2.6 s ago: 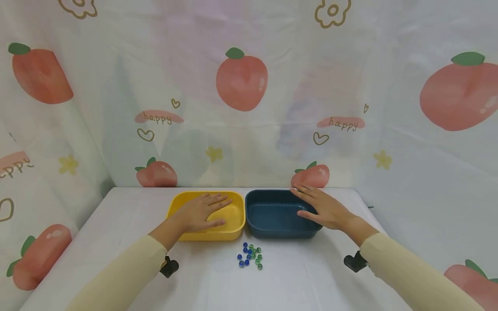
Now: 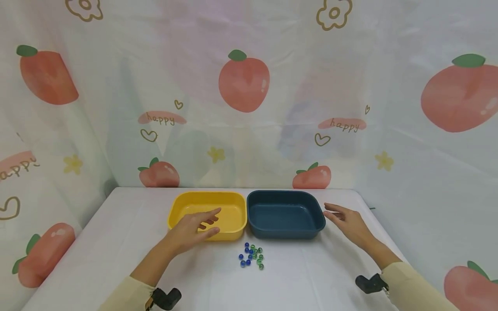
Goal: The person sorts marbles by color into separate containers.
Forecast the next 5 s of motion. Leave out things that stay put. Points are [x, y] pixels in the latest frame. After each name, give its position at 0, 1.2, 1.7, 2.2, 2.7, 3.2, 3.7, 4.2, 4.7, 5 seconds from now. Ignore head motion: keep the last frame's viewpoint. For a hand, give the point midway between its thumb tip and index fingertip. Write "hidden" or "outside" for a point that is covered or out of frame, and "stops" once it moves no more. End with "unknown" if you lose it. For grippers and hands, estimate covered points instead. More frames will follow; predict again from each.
left hand: [229, 220] [230, 231] [231, 234] [234, 235] [235, 236] [239, 241] [243, 244] [246, 247] [251, 247] [252, 250]
right hand: [333, 208] [331, 210] [331, 213] [331, 217] stops

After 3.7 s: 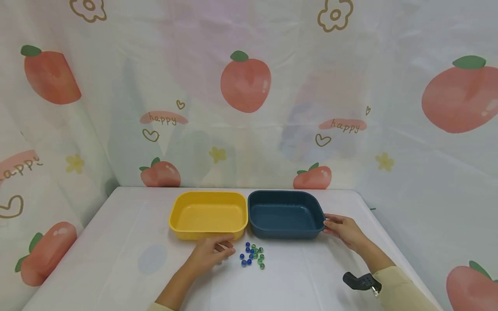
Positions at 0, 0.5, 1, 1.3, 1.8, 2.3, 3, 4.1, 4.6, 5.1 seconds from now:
left hand: [244, 243] [247, 246] [252, 247] [253, 249] [253, 252] [253, 254] [253, 254] [251, 251] [252, 251] [252, 245]

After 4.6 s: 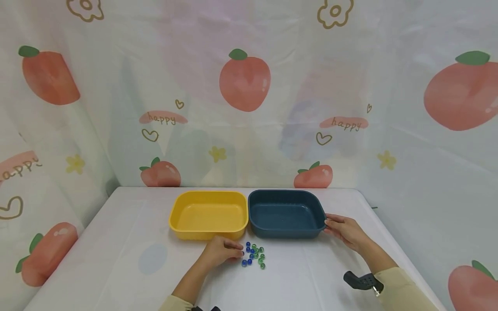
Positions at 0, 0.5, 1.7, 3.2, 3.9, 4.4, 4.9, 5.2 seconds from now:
blue glass marble: [242, 251] [243, 247] hidden hidden hidden hidden hidden [288, 219]
left hand: [252, 251] [253, 245] [257, 227] [260, 214] stops

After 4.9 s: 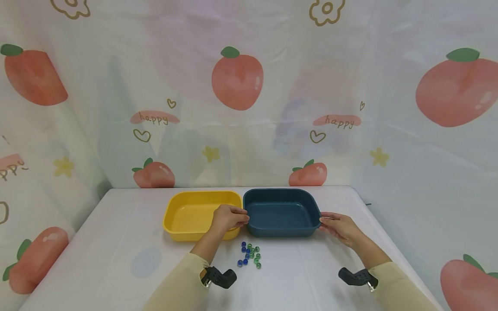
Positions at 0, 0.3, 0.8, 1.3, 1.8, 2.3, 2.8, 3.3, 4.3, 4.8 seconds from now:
left hand: [256, 215] [254, 216] [247, 223] [242, 233] [240, 241] [244, 250] [246, 253] [248, 257] [250, 261] [249, 260]

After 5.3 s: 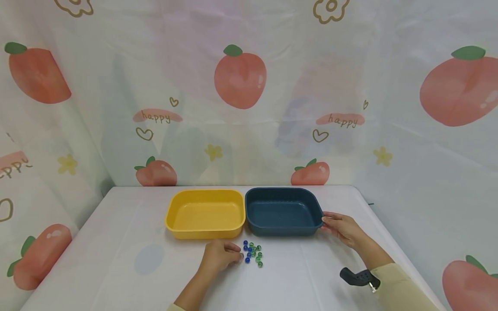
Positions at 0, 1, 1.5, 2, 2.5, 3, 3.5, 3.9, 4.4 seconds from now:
blue glass marble: [241, 254] hidden hidden hidden hidden hidden hidden [284, 224] hidden
left hand: [250, 254] [256, 231] [259, 219] [264, 212] [274, 213] [282, 217] [283, 217] [280, 208] [265, 220]

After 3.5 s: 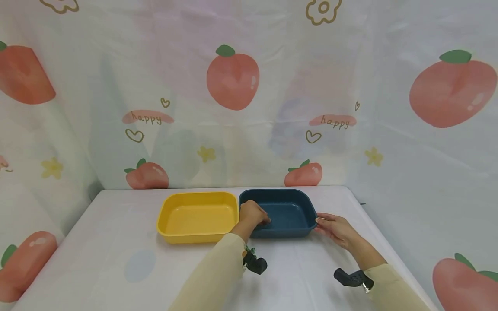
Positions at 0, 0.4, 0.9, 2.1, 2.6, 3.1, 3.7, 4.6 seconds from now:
left hand: [277, 219] [274, 210] [259, 222] [250, 247] [249, 248] [249, 248] [258, 234] [271, 214]

